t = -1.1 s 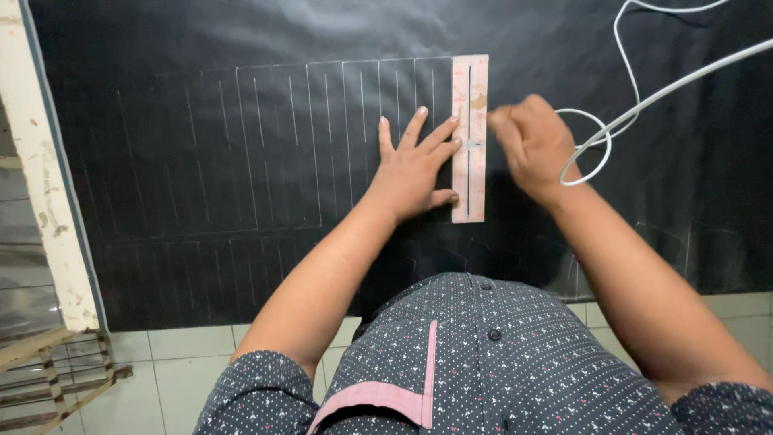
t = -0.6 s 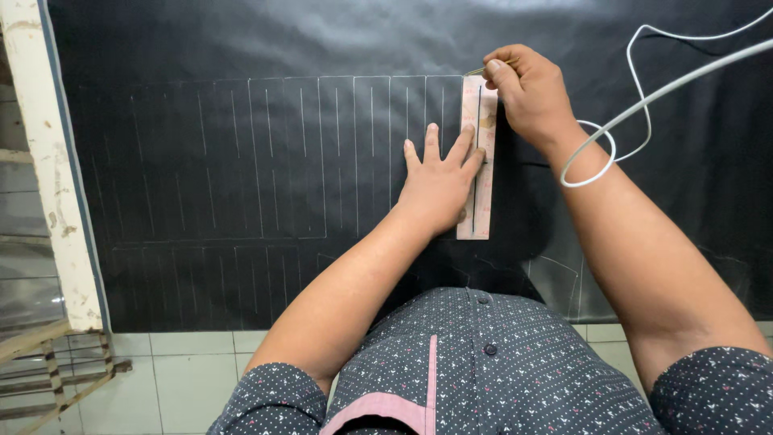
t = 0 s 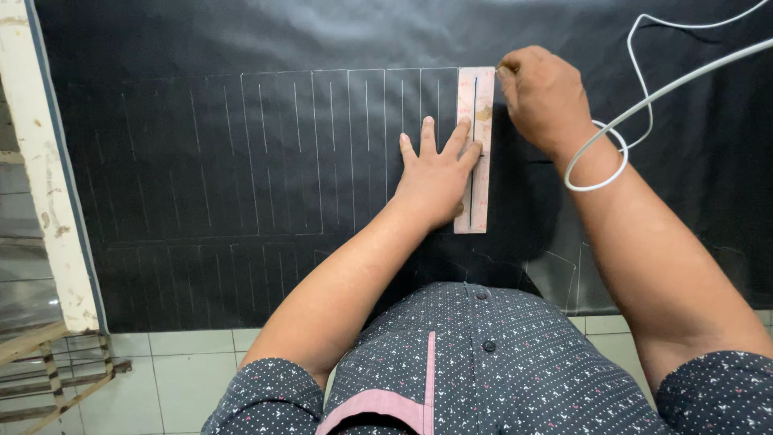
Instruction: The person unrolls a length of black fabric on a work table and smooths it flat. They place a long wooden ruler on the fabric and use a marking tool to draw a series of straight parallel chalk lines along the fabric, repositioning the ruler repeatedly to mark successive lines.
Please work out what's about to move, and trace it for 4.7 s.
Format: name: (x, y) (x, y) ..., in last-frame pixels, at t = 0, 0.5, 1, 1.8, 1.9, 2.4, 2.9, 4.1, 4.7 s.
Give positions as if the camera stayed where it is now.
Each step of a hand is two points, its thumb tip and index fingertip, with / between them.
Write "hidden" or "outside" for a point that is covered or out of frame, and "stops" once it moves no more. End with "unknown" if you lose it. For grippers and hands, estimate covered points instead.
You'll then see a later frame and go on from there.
pink slotted ruler template: (473, 151) (473, 150) (473, 151) (473, 151) (473, 152) (473, 152) (472, 151) (504, 152) (506, 151)
thin marking tool: (500, 69) (494, 233) (481, 237) (480, 156) (482, 138) (482, 96) (520, 185) (529, 214) (529, 215)
left hand: (453, 206)/(478, 143) (455, 207)/(476, 142) (455, 211)/(474, 141) (454, 210)/(462, 151) (454, 211)/(462, 153) (454, 213)/(462, 152) (449, 214)/(460, 145) (482, 216)/(492, 149) (485, 217)/(494, 148)
right hand: (501, 72)/(504, 70) (498, 242)/(498, 234) (488, 249)/(486, 239) (481, 162)/(485, 158) (485, 137)/(489, 135) (482, 103)/(485, 100) (518, 193)/(519, 181) (511, 235)/(520, 189) (514, 234)/(520, 191)

